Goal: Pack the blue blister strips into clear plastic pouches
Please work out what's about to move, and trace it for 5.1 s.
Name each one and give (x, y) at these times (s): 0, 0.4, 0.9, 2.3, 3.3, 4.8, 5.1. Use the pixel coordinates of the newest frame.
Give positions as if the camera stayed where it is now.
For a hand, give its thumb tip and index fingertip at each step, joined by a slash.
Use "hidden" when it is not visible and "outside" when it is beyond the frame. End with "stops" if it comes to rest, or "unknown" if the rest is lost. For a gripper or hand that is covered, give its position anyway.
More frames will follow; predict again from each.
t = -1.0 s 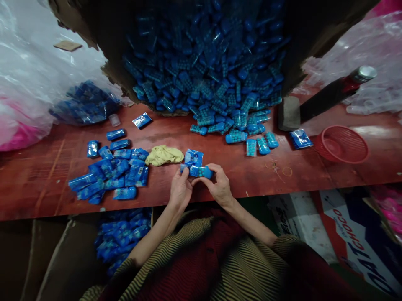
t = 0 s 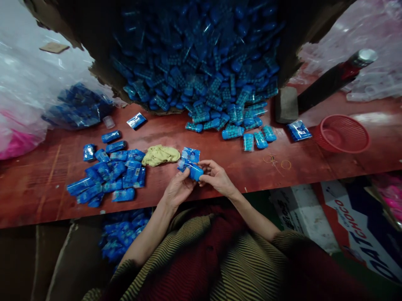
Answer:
left hand: (191, 167)/(194, 165) (195, 171)/(199, 168) (196, 171)/(202, 172) (175, 164)/(176, 164) unknown
right hand: (198, 178)/(197, 165) (199, 186)/(191, 158) (199, 181)/(192, 162) (192, 157)/(193, 153) (160, 157)/(155, 152) (191, 159)/(188, 153) (189, 152)/(188, 157)

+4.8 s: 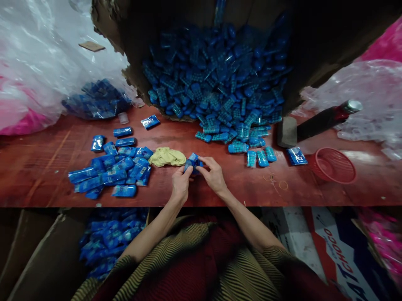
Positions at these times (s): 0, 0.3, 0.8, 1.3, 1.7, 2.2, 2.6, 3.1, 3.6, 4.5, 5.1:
blue patterned plastic container: (238, 147) (238, 147) (238, 147) (238, 147) (238, 147) (238, 147) (240, 146) (229, 150) (229, 150) (222, 155) (229, 159)
blue printed plastic sleeve: (192, 165) (193, 167) (187, 169) (195, 166) (199, 166) (198, 166) (199, 169) (199, 171) (199, 169) (197, 172) (200, 169)
left hand: (194, 166)/(194, 167) (193, 162)/(192, 167) (189, 166)/(187, 168) (198, 162)/(194, 164) (202, 163)/(198, 166) (201, 162)/(199, 167) (196, 168)/(197, 171) (197, 166)/(196, 172) (195, 167)/(195, 173) (192, 169)/(193, 176) (195, 169)/(196, 174)
right hand: (198, 165)/(196, 159) (197, 158)/(195, 163) (202, 159)/(199, 153) (200, 160)/(200, 166) (203, 161)/(203, 166) (203, 161)/(203, 157) (225, 155)/(221, 149) (211, 161)/(213, 146) (206, 160)/(204, 150) (224, 159)/(221, 146) (207, 172)/(203, 157)

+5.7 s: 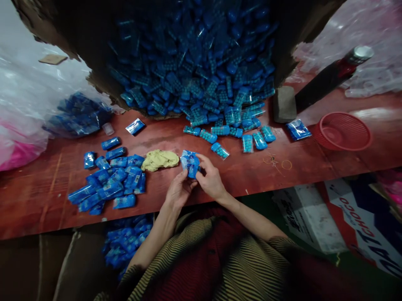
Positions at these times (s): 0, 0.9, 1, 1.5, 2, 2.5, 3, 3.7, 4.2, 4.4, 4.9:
blue patterned plastic container: (220, 150) (209, 159) (207, 161) (204, 163) (202, 165) (193, 173) (194, 176) (195, 176) (196, 169) (195, 170) (195, 172)
left hand: (189, 169)/(190, 171) (185, 170)/(188, 172) (185, 169)/(189, 172) (184, 167)/(187, 171) (181, 167)/(184, 167) (187, 166)/(188, 166) (188, 170)/(193, 166) (194, 174)/(198, 172) (196, 169)/(195, 166) stops
right hand: (197, 171)/(193, 157) (213, 156)/(210, 145) (212, 159)/(209, 149) (209, 167)/(208, 154) (206, 172)/(206, 157) (197, 182)/(195, 171) (199, 177)/(199, 157) (202, 179)/(198, 158) (201, 176)/(198, 165) (200, 176)/(199, 169) (199, 178)/(200, 160)

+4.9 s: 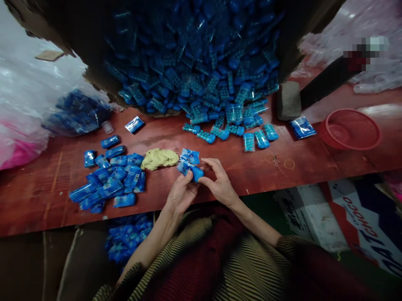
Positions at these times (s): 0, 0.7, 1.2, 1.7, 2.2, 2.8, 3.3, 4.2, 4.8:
blue printed plastic sleeve: (187, 168) (190, 173) (185, 170) (180, 166) (185, 167) (184, 166) (190, 170) (194, 173) (193, 172)
left hand: (194, 169)/(195, 166) (198, 176)/(202, 168) (197, 171)/(199, 167) (190, 167)/(191, 165) (189, 166)/(190, 164) (186, 165)/(188, 163) (191, 170)/(194, 166) (199, 174)/(203, 169) (198, 171)/(203, 168)
right hand: (199, 178)/(199, 160) (200, 188)/(195, 155) (198, 178)/(196, 162) (199, 174)/(196, 168) (196, 178)/(197, 168) (195, 178)/(199, 163) (196, 192)/(196, 153) (201, 191)/(193, 161) (203, 181)/(194, 160)

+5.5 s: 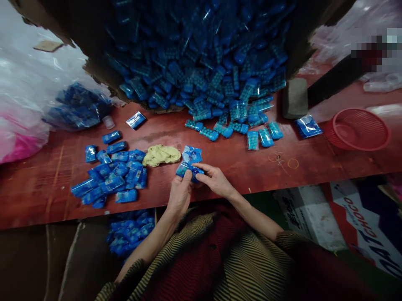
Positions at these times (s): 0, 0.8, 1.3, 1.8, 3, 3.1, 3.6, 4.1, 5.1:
blue patterned plastic container: (209, 133) (209, 133) (209, 133) (209, 133) (209, 133) (209, 133) (209, 133) (209, 133) (213, 152)
left hand: (193, 168)/(196, 169) (158, 164)/(156, 159) (171, 162)/(163, 154) (178, 165)/(173, 158) (185, 160)/(184, 160) (184, 160)/(183, 160) (186, 158)/(185, 159) (184, 160)/(185, 165) (184, 163)/(186, 167)
right hand: (195, 175)/(189, 165) (167, 164)/(162, 146) (189, 156)/(187, 151) (191, 153)/(190, 153) (185, 158)/(188, 162) (185, 157)/(189, 161) (186, 155)/(189, 161) (189, 146)/(192, 158) (214, 152)/(208, 139)

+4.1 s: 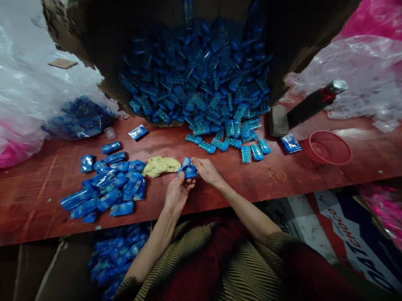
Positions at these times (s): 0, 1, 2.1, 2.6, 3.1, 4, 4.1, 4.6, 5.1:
blue patterned plastic container: (207, 147) (211, 164) (201, 172) (200, 176) (197, 177) (194, 183) (195, 185) (198, 178) (196, 179)
left hand: (186, 170)/(187, 175) (185, 174)/(187, 178) (179, 175)/(184, 178) (182, 172)/(183, 174) (184, 171)/(184, 174) (190, 177)/(190, 174) (192, 178)/(192, 174) (195, 175)/(196, 174) (194, 174)/(193, 176)
right hand: (192, 157)/(193, 169) (213, 164)/(207, 152) (201, 175)/(197, 166) (201, 178)/(199, 170) (198, 179)/(197, 173) (195, 195)/(195, 161) (195, 198)/(194, 162) (202, 181)/(201, 173) (199, 186)/(198, 181)

